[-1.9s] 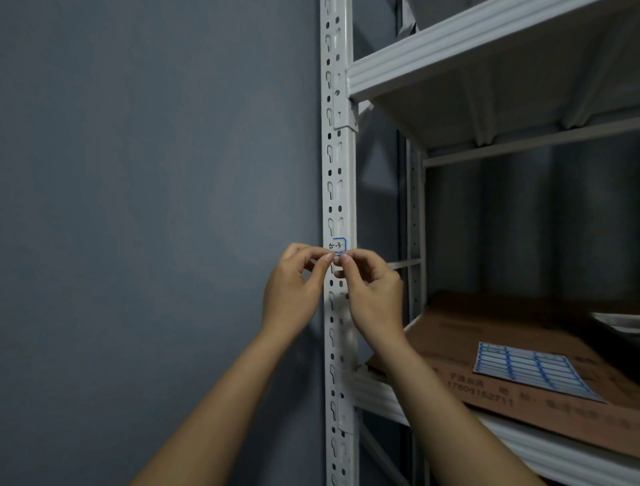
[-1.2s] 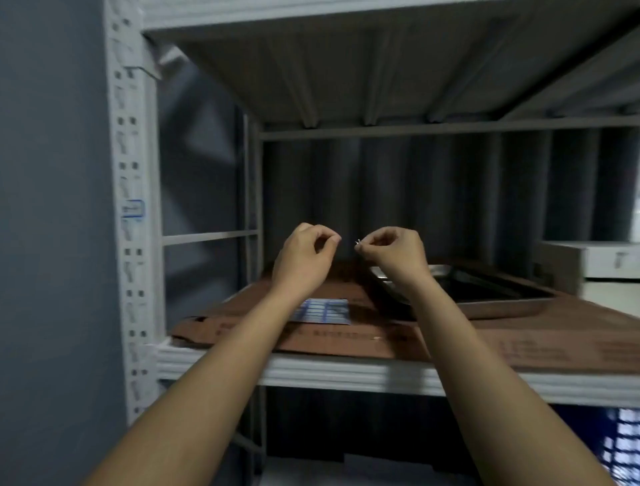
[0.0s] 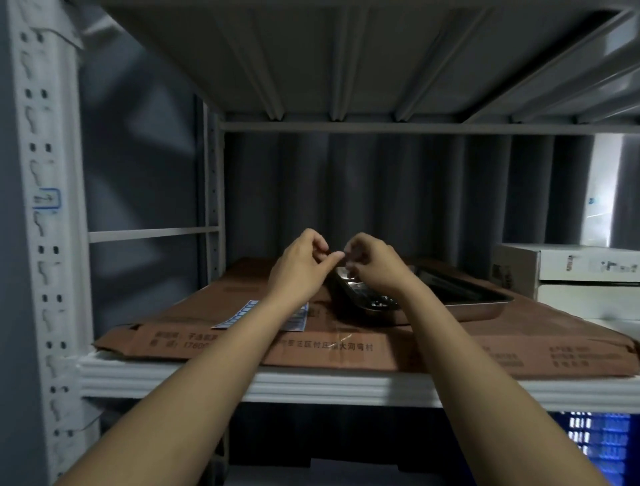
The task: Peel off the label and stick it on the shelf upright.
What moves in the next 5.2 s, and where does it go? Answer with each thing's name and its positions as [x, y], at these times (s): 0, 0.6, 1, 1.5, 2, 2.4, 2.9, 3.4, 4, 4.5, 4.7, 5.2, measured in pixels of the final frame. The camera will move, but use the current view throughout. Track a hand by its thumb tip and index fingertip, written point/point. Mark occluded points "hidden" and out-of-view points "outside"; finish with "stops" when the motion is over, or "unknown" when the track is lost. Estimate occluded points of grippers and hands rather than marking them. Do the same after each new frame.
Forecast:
left hand: [341, 249]/[328, 250] [47, 206]/[45, 211] [12, 199]/[5, 198] [34, 205]/[36, 203] [35, 199]/[28, 185] [37, 196]/[39, 196] [39, 194]/[39, 190] [39, 193]/[37, 194] [35, 196]/[40, 195] [39, 192]/[40, 188] stops
right hand: [347, 262]/[344, 255] [75, 213]/[88, 192] [61, 207]/[61, 200] [60, 207]/[59, 200] [63, 207]/[59, 199] [63, 207]/[62, 199] [63, 207]/[62, 199] [64, 207]/[64, 199] [56, 205]/[64, 201] [65, 206]/[63, 201] stops

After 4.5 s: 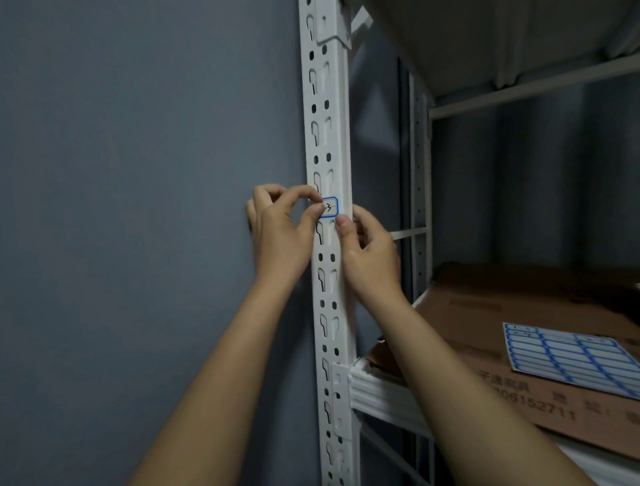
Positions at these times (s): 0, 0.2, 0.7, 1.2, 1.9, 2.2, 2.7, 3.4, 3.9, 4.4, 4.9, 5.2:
left hand: [320, 202]/[323, 198] [321, 203]/[324, 201] [321, 204]/[321, 199] [320, 204]/[319, 199] [321, 203]/[320, 202] [319, 205]/[321, 203] [319, 204]/[322, 203] [319, 201]/[316, 201] [318, 196]/[314, 199] [319, 195]/[309, 200] [317, 196]/[315, 200] [320, 195]/[314, 203]

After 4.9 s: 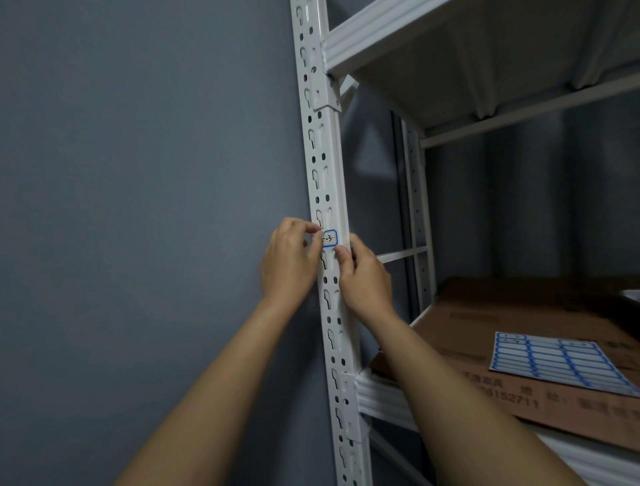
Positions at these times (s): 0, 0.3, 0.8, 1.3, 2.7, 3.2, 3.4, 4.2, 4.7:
blue-bordered handwritten label piece: [328, 238] [328, 238] [328, 238] [326, 238] [326, 216] [319, 240] stops
left hand: [320, 229]/[318, 233] [322, 229]/[318, 235] [322, 225]/[316, 232] [315, 226]/[314, 232] [317, 212]/[316, 219] [312, 238]/[321, 243] [313, 240]/[321, 242] [306, 236]/[313, 239] [313, 241]/[311, 230]
right hand: [339, 244]/[337, 243] [340, 245]/[338, 244] [339, 245]/[338, 246] [339, 245]/[336, 245] [338, 246]/[335, 244] [341, 243]/[342, 220] [324, 243]/[319, 237] [339, 245]/[334, 246] [336, 233]/[347, 221]

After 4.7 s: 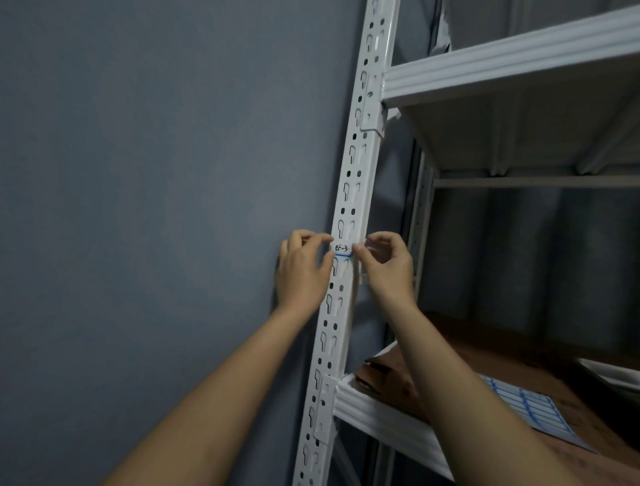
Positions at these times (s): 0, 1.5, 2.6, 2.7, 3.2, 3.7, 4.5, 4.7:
left hand: [331, 248]/[330, 237] [341, 250]/[332, 243] [339, 252]/[336, 249] [338, 251]/[332, 244] [338, 253]/[338, 245] [342, 249]/[336, 241] [338, 240]/[330, 243] [337, 243]/[331, 244]

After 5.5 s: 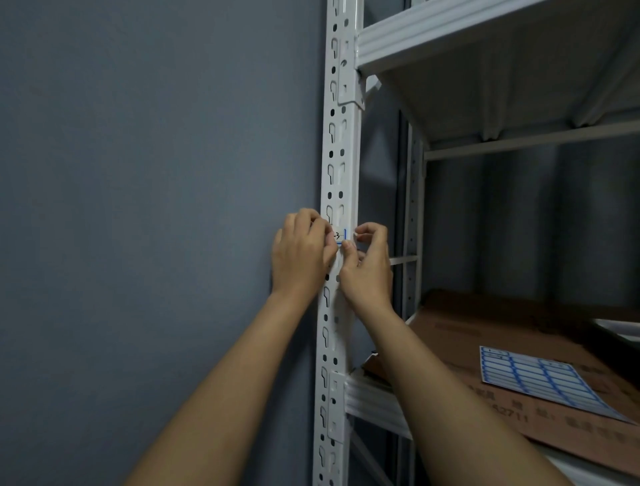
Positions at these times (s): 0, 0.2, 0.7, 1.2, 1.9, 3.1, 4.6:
blue-bordered handwritten label piece: [336, 235] [335, 236] [332, 235] [330, 241] [326, 243] [316, 261] [331, 308]
left hand: [328, 233]/[322, 237] [328, 235]/[324, 235] [326, 238]/[323, 238] [326, 245]/[320, 243] [321, 245]/[318, 239] [311, 259]/[318, 263] [316, 304]/[326, 300]
right hand: [346, 240]/[355, 230] [346, 240]/[356, 230] [345, 239]/[355, 229] [345, 240]/[356, 231] [346, 240]/[356, 232] [345, 242]/[357, 231] [346, 305]/[344, 297]

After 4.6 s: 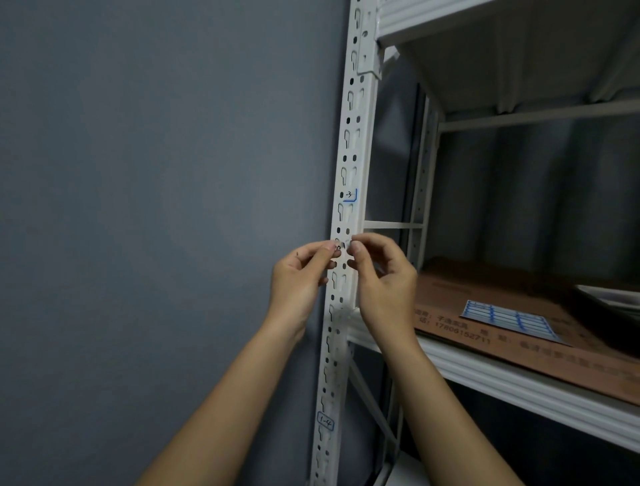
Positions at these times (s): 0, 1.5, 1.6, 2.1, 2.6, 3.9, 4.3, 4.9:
blue-bordered handwritten label piece: [341, 246] [392, 254] [405, 252] [575, 244] hidden hidden hidden hidden
left hand: [329, 243]/[338, 240] [389, 247]/[392, 257] [402, 248]/[409, 256] [530, 232]/[546, 242] [585, 255]/[606, 264] [364, 209]/[344, 192] [360, 214]/[338, 192] [360, 215]/[337, 191]
right hand: [353, 244]/[352, 236] [401, 256]/[397, 253] [416, 254]/[410, 251] [572, 245]/[583, 238] outside [355, 190]/[358, 181] [355, 192]/[357, 187] [349, 193]/[356, 194]

